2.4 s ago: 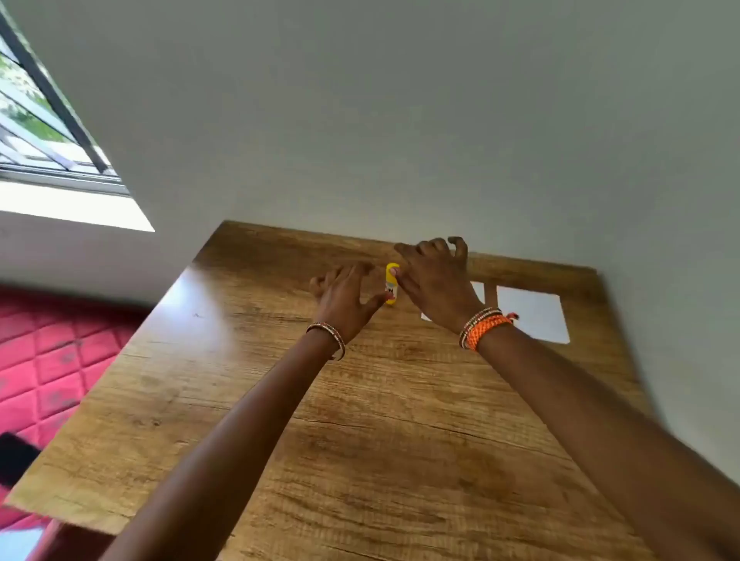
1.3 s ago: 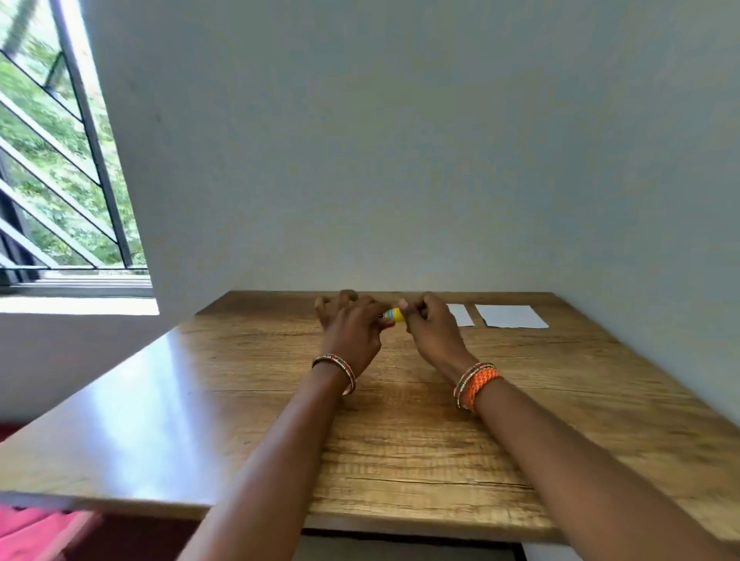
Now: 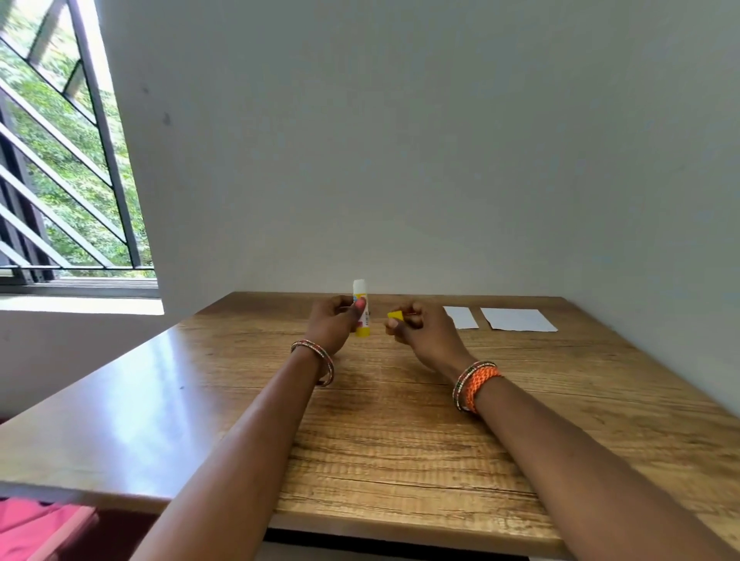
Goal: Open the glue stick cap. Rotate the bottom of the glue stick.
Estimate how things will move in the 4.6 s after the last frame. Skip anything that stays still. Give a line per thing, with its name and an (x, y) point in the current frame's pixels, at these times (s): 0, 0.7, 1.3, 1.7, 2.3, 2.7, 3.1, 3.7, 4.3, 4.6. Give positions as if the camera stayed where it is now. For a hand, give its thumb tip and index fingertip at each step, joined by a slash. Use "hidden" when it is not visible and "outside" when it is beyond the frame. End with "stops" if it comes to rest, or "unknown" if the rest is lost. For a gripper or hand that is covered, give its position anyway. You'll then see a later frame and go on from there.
white and yellow glue stick: (361, 308) (361, 296) (361, 281) (364, 274) (363, 273) (378, 285) (359, 286) (361, 269) (363, 271) (366, 279)
yellow glue stick cap: (395, 317) (391, 347) stops
left hand: (364, 299)/(364, 304) (367, 288)/(361, 288) (364, 271)/(369, 282) (360, 272)/(377, 270) (360, 270)/(371, 271) (358, 267)/(364, 280) (360, 281)/(366, 288) (359, 268)/(367, 269) (359, 264)/(365, 270) (366, 277)/(371, 277)
right hand: (388, 320)/(391, 311) (378, 316)/(395, 295) (370, 301)/(375, 291) (369, 293)/(380, 290) (365, 296)/(382, 294) (372, 306)/(369, 281) (361, 309)/(363, 294) (368, 290)/(380, 289) (372, 292)/(384, 283) (386, 290)/(391, 297)

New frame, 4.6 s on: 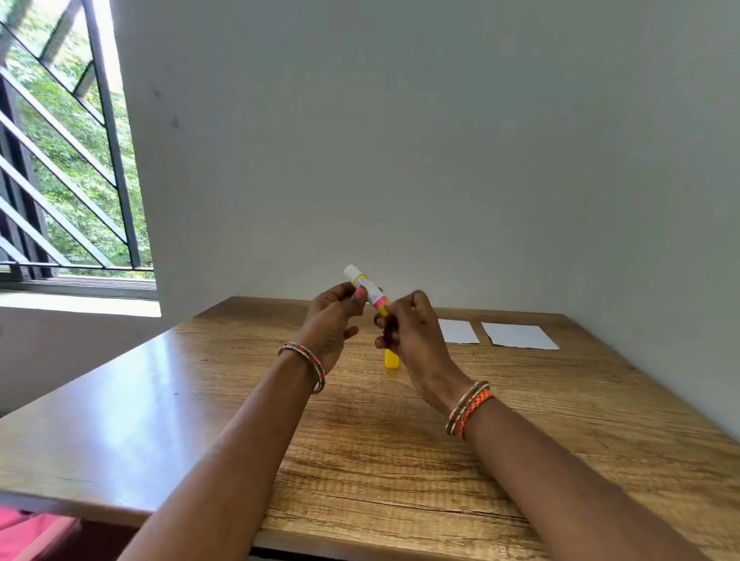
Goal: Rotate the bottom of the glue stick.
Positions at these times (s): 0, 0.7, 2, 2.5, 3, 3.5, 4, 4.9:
white and yellow glue stick: (368, 289) (372, 286) (371, 278) (374, 280) (380, 284) (367, 286) (380, 283) (497, 301)
left hand: (368, 288)/(373, 288) (374, 286)/(372, 280) (373, 280)/(375, 272) (379, 285)/(381, 279) (365, 279)/(383, 285) (367, 275)/(380, 280) (384, 281)/(392, 272) (454, 322)/(449, 314)
right hand: (387, 301)/(393, 309) (393, 290)/(388, 306) (384, 293)/(385, 298) (387, 286)/(375, 303) (385, 292)/(388, 303) (382, 295)/(381, 303) (382, 294)/(385, 292) (492, 300)/(493, 300)

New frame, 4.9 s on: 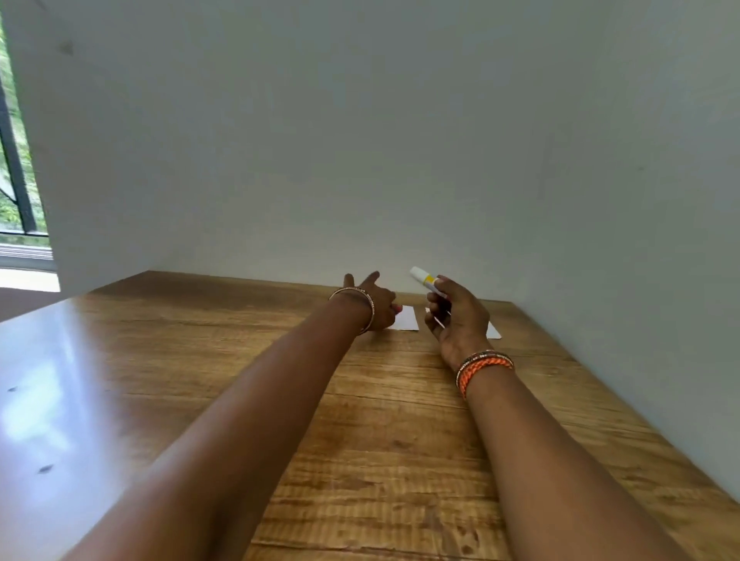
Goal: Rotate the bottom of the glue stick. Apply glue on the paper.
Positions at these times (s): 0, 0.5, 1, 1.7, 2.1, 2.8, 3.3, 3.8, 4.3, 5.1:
white and yellow glue stick: (437, 283) (476, 295) (375, 311) (341, 326) (325, 335) (310, 335) (317, 336) (335, 335) (355, 336) (379, 338)
white paper piece: (395, 317) (386, 369) (318, 398) (330, 402) stops
left hand: (393, 306)/(391, 298) (391, 371)/(374, 361) (312, 406)/(321, 379) (292, 403)/(290, 382) (297, 406)/(297, 382) (296, 405)/(296, 379) (297, 406)/(296, 379) (297, 406)/(297, 381) stops
right hand: (432, 283)/(432, 282) (473, 267)/(465, 289) (368, 281)/(358, 305) (321, 315)/(331, 328) (301, 328)/(319, 338) (284, 339)/(306, 336) (292, 335)/(315, 331) (310, 336)/(331, 329) (334, 340)/(357, 325) (357, 343)/(379, 327)

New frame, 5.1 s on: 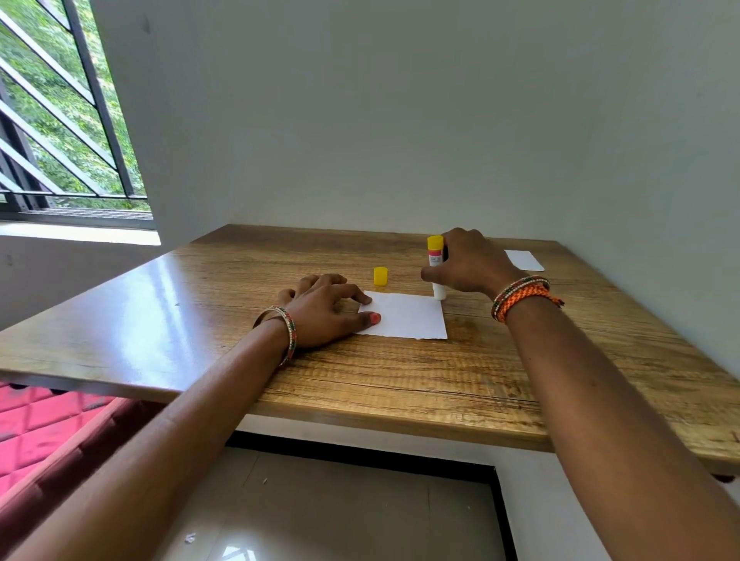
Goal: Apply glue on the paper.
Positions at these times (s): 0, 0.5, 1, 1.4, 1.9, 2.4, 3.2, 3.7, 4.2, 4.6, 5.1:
white and yellow glue stick: (437, 267) (426, 253) (415, 258) (405, 264) (410, 269) (424, 275) (449, 287) (445, 266) (435, 275) (433, 279) (428, 291)
white paper piece: (401, 315) (397, 320) (399, 325) (400, 325) (400, 325) (400, 325) (400, 325) (396, 330) stops
left hand: (376, 315)/(372, 303) (380, 302)/(394, 285) (395, 320)/(404, 308) (393, 323)/(404, 307) (392, 322)/(404, 306) (392, 320)/(403, 306) (392, 322)/(402, 309) (393, 324)/(402, 304) (394, 325)/(400, 308) stops
right hand: (419, 271)/(436, 259) (409, 253)/(424, 252) (398, 260)/(411, 259) (386, 264)/(404, 264) (390, 271)/(406, 263) (402, 278)/(419, 274) (421, 287)/(442, 283) (425, 260)/(440, 263) (416, 273)/(430, 268) (412, 276)/(427, 275) (399, 284)/(422, 291)

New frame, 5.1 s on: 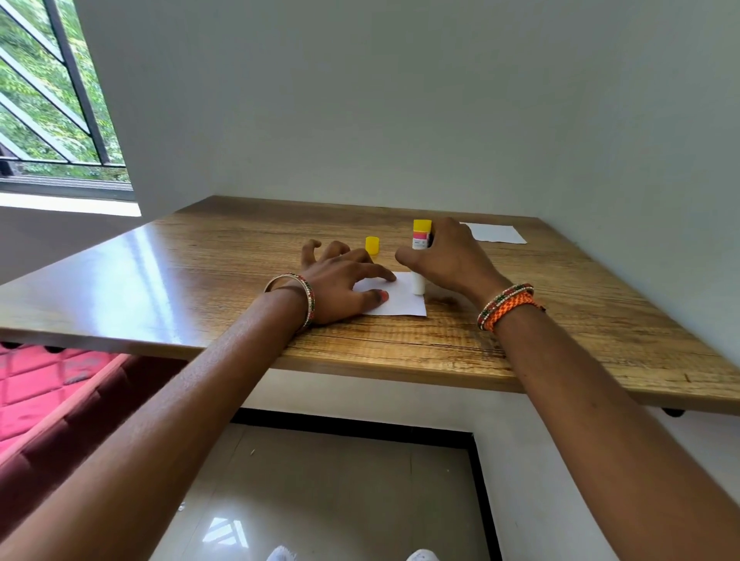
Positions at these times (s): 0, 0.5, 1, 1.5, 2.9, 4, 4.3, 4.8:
white and yellow glue stick: (420, 256) (420, 266) (440, 243) (433, 238) (417, 267) (450, 214) (454, 208) (416, 210)
white paper piece: (388, 293) (388, 293) (380, 291) (376, 290) (376, 290) (370, 283) stops
left hand: (387, 291)/(396, 275) (386, 287)/(389, 273) (387, 279)/(362, 275) (377, 288)/(383, 276) (384, 288)/(386, 273) (365, 276)/(368, 267) (359, 230)/(367, 229) (361, 213)/(362, 211)
right hand: (393, 249)/(415, 255) (391, 254)/(413, 265) (419, 229)/(434, 244) (416, 227)/(428, 239) (390, 254)/(410, 264) (436, 216)/(438, 209) (444, 219)/(448, 212) (398, 219)/(418, 209)

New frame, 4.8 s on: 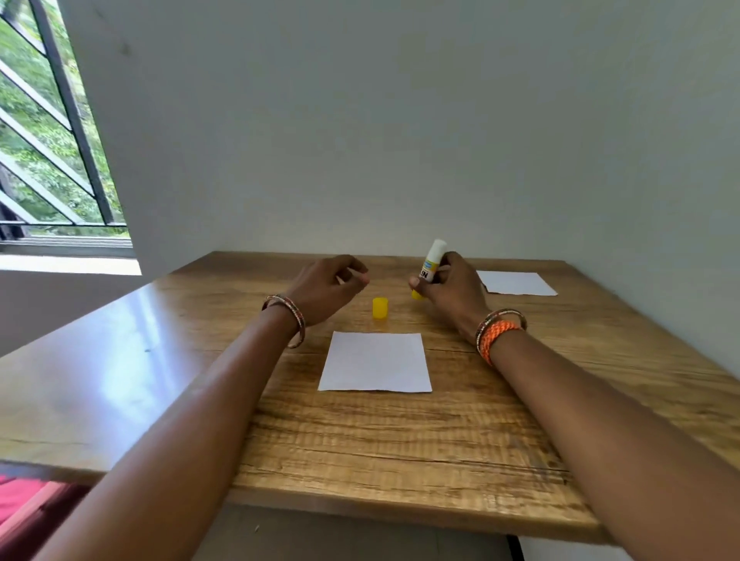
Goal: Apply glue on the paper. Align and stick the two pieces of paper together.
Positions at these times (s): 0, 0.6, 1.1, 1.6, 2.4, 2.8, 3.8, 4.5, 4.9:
white and yellow glue stick: (429, 268) (422, 285) stops
yellow glue stick cap: (379, 308) (358, 300) (353, 301) (352, 299) hidden hidden (353, 303) stops
white paper piece: (376, 361) (376, 361) (379, 358) (392, 347) stops
white paper piece: (516, 282) (516, 282) (516, 282) (516, 282) (516, 282) (515, 280) (406, 215) (417, 255) (415, 303)
left hand: (366, 274)/(367, 270) (372, 306)/(364, 298) (361, 306)/(355, 291) (361, 301)/(356, 281) (417, 271)/(424, 288) (429, 276)/(432, 294) (381, 220)/(379, 231) (381, 241)/(375, 248) (351, 335)/(358, 321)
right hand: (409, 276)/(430, 263) (400, 298)/(442, 230) (378, 348)/(402, 238) (393, 333)/(424, 233) (519, 276)/(559, 281) (494, 279)/(535, 279) (392, 244)/(400, 230) (418, 247)/(423, 250) (412, 310)/(418, 304)

